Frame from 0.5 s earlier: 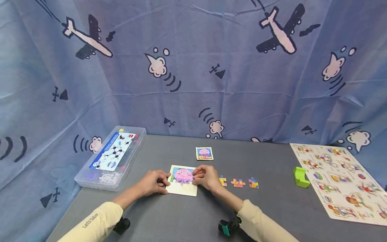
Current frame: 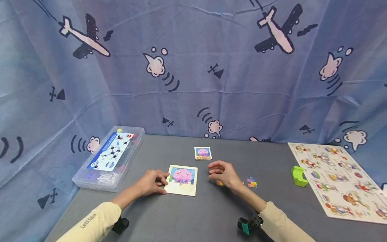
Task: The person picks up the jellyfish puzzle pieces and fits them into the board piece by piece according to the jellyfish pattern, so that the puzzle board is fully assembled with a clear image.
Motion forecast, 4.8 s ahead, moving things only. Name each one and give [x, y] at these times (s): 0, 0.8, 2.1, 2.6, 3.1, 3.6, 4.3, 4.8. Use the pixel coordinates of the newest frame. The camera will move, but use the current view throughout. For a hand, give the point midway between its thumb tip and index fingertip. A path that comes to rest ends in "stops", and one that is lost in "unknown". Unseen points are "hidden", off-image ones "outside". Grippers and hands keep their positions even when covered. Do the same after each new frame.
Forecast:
yellow and orange jigsaw piece: [220, 183] [221, 181] [216, 180] [216, 177] [213, 179] [204, 181] [189, 185] [181, 185]
right hand: [215, 171] [230, 177] [225, 178] [224, 177] [222, 178] [213, 181] [199, 183] [191, 183]

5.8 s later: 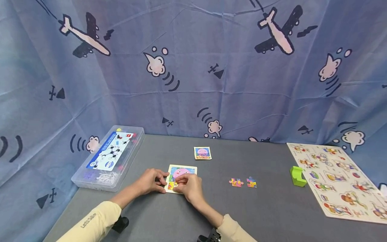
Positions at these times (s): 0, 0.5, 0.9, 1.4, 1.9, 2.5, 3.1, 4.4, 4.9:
right hand: [181, 185] [181, 185] [179, 184] [181, 182] [197, 178] [223, 177] [244, 178] [243, 181] [240, 180]

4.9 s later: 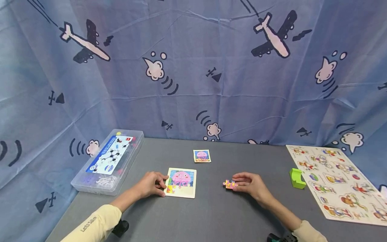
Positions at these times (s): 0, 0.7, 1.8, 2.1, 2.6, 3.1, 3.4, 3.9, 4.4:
pink and orange jigsaw piece: [230, 185] [217, 189] [196, 187] [191, 188] [183, 187] [179, 188] stops
right hand: [239, 183] [227, 186] [207, 184] [201, 184] [194, 184] [188, 186] stops

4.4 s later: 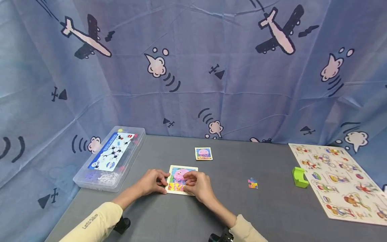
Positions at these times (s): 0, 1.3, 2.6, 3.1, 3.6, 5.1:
blue, purple and yellow jigsaw piece: [253, 184] [253, 184] [253, 184] [253, 183] [255, 181] [229, 183]
right hand: [190, 183] [221, 179] [262, 181] [262, 184] [264, 181] [239, 183]

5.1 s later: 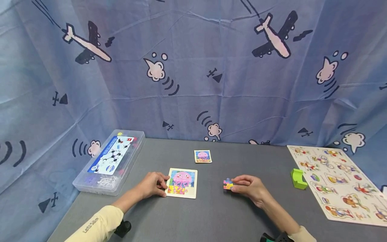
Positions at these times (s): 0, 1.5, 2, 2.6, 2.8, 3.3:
blue, purple and yellow jigsaw piece: [228, 184] [199, 187] [191, 190] [189, 190] stops
right hand: [238, 184] [209, 187] [201, 188] [198, 189] stops

